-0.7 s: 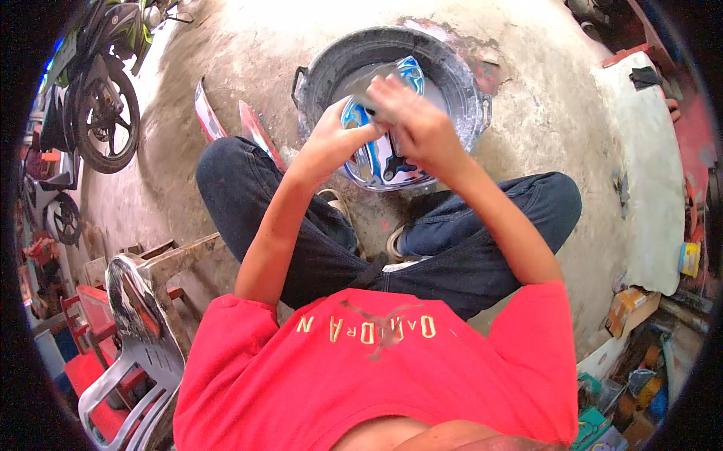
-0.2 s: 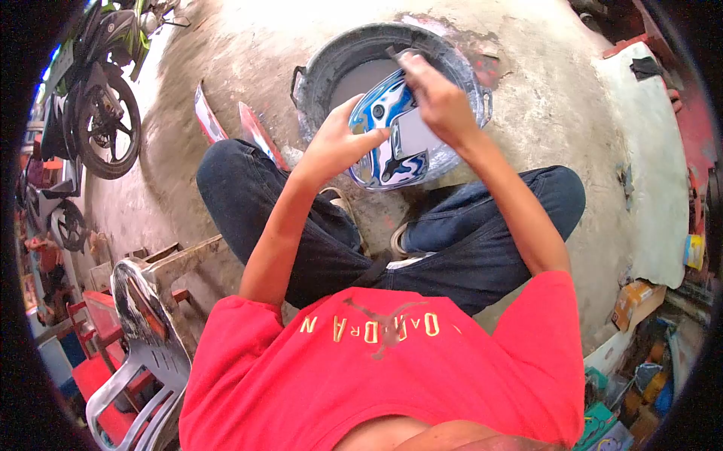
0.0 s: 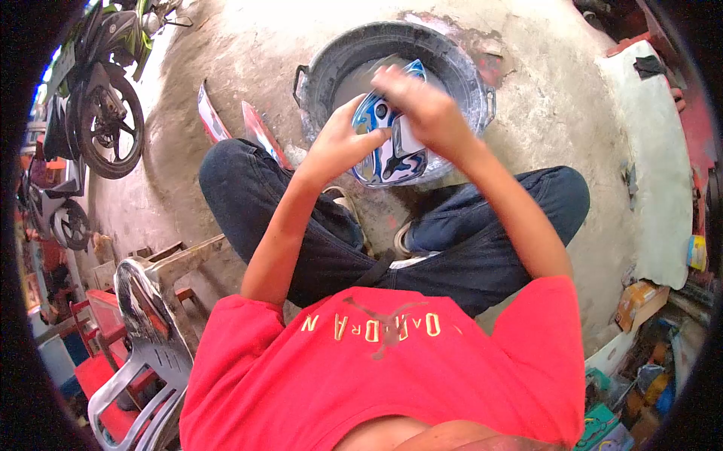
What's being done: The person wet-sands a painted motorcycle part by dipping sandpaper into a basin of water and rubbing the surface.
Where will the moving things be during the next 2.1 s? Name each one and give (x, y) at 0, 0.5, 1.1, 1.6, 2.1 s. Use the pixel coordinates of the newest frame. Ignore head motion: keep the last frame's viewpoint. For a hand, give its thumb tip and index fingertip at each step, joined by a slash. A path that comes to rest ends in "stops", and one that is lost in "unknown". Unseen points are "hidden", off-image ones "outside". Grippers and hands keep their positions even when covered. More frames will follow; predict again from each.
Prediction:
small gray sandpaper piece: (383, 70) (391, 66) (404, 64) (366, 81) (388, 72)
left hand: (386, 134)/(384, 109) (393, 122)/(389, 105) (343, 77)/(376, 95) (333, 69)/(371, 99) (347, 74)/(380, 105)
right hand: (403, 101)/(381, 79) (403, 100)/(387, 75) (405, 98)/(396, 70) (392, 113)/(376, 85) (404, 105)/(391, 75)

